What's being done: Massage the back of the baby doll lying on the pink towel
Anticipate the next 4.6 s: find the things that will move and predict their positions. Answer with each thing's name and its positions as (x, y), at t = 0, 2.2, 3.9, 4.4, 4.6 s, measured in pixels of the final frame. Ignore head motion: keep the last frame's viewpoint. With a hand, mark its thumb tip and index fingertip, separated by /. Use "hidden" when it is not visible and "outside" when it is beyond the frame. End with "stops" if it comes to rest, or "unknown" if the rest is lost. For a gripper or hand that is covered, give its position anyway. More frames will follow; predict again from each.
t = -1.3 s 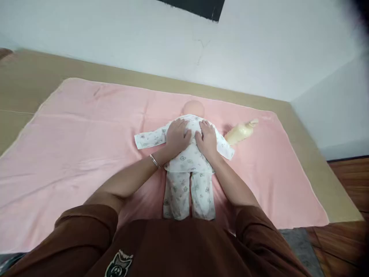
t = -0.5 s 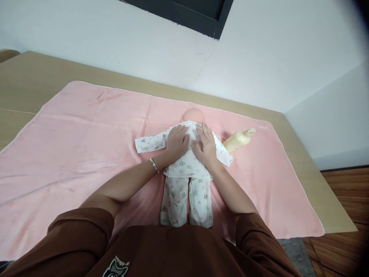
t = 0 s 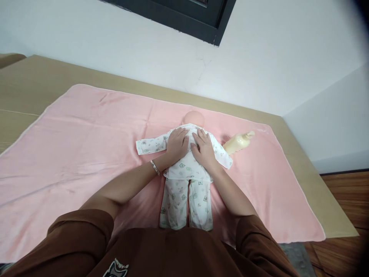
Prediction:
baby doll in white patterned pajamas: (188, 168) (193, 168) (191, 170) (192, 175) (190, 185)
left hand: (187, 136)/(190, 131) (187, 137)/(189, 132) (186, 137)/(190, 131) (196, 133)/(199, 126) (223, 129)/(226, 128)

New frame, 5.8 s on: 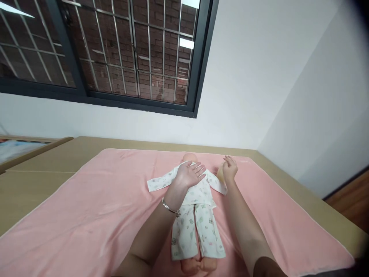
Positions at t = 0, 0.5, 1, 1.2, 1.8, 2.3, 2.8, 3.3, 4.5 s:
left hand: (194, 163)/(200, 162) (199, 160)/(209, 164) unknown
right hand: (228, 163)/(224, 160) (203, 165)/(201, 154) (193, 183)/(200, 157) (188, 192)/(200, 160) (193, 169)/(188, 162) (191, 176)/(187, 169) (190, 180)/(187, 170) (190, 176)/(187, 169) (190, 177)/(191, 168)

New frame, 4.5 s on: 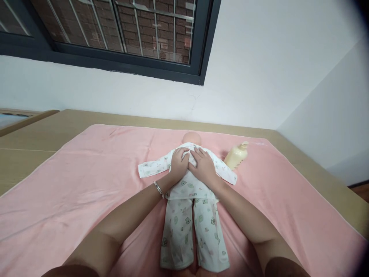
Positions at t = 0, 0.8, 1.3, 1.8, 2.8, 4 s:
right hand: (189, 162)/(190, 151) (196, 156)/(196, 148) stops

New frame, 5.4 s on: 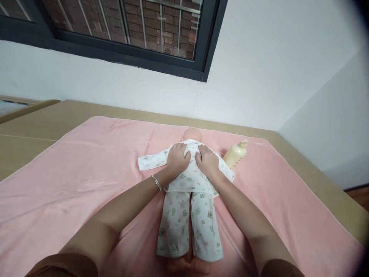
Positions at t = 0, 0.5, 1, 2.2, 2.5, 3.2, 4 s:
left hand: (188, 151)/(188, 145) (190, 152)/(191, 149) (190, 151)/(192, 148) (190, 152)/(194, 147) (189, 152)/(191, 153) stops

